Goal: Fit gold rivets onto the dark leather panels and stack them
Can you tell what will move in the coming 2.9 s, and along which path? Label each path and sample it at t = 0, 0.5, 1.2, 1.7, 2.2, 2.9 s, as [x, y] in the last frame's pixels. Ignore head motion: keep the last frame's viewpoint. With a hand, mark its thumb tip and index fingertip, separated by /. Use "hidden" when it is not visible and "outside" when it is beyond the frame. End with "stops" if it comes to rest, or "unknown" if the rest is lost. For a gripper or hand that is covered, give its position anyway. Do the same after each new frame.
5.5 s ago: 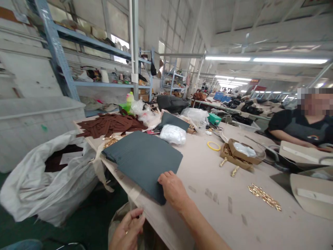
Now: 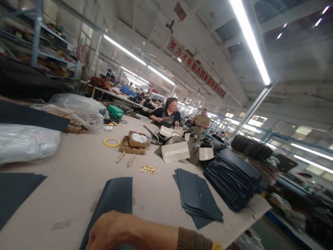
dark leather panel: hidden [128, 201] [191, 195] [201, 196] stops
small gold metal fittings: hidden hidden hidden hidden [188, 211] [135, 233]
gold rivet: hidden hidden [194, 196] [207, 197] stops

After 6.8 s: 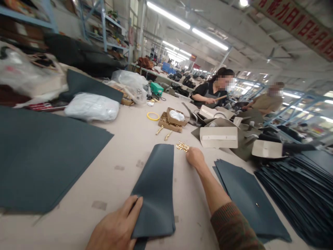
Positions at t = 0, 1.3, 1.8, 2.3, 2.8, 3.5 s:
dark leather panel: hidden [157, 199] [148, 180] [212, 181] [247, 198] [247, 198]
small gold metal fittings: hidden hidden hidden [167, 227] [159, 233] outside
gold rivet: [187, 151] hidden [133, 195] [216, 184] [252, 201] [252, 201]
right hand: [190, 153]/[188, 153] [135, 203]/[137, 205] [153, 189]/[158, 173] [252, 187]/[251, 167] [185, 231]/[177, 223] outside

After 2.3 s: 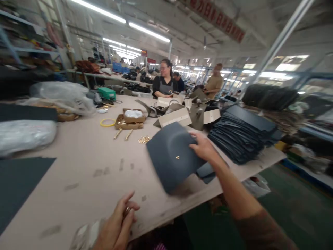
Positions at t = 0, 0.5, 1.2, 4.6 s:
dark leather panel: [175, 157] [203, 157] stops
dark leather panel: [21, 186] [21, 186] [21, 186] [109, 191]
small gold metal fittings: [126, 210] [118, 218] outside hidden
gold rivet: [177, 158] [205, 157] stops
left hand: [131, 210]/[132, 196] [116, 217]/[111, 193] outside [95, 245]/[110, 205]
right hand: [192, 147]/[190, 134] [135, 202]/[127, 201] outside [140, 146]/[141, 148]

